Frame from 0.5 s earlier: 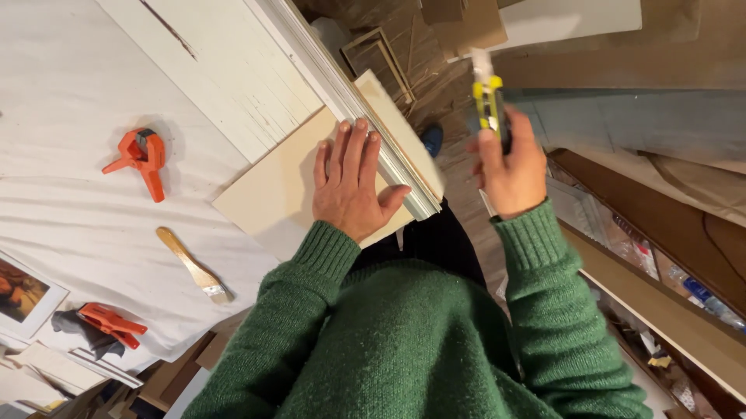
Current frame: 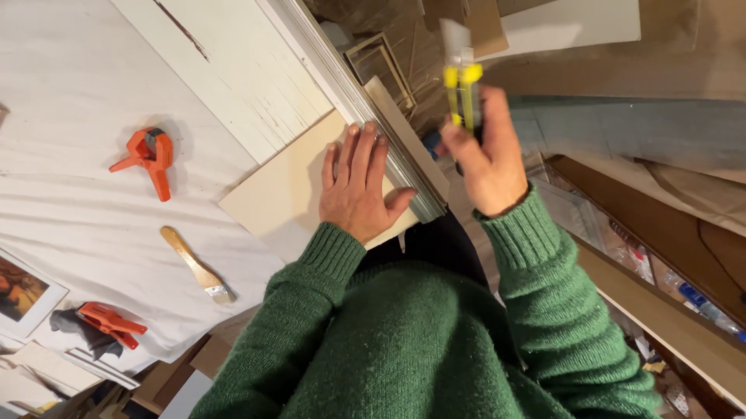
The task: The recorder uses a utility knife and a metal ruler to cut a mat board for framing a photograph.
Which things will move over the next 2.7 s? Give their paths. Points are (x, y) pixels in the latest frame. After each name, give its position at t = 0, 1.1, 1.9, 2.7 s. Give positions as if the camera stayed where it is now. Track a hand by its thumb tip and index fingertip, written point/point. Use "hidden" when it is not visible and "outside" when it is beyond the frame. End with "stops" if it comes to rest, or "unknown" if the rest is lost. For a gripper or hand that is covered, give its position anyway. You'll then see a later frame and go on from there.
yellow and black utility knife: (464, 95) (440, 97) (420, 83) (464, 106)
left hand: (412, 189)/(378, 139) (425, 179)/(385, 128) (423, 178)/(384, 133) (427, 177)/(388, 124)
right hand: (454, 119)/(457, 98) (449, 130)/(447, 83) (440, 109)/(426, 73) (495, 142)/(519, 102)

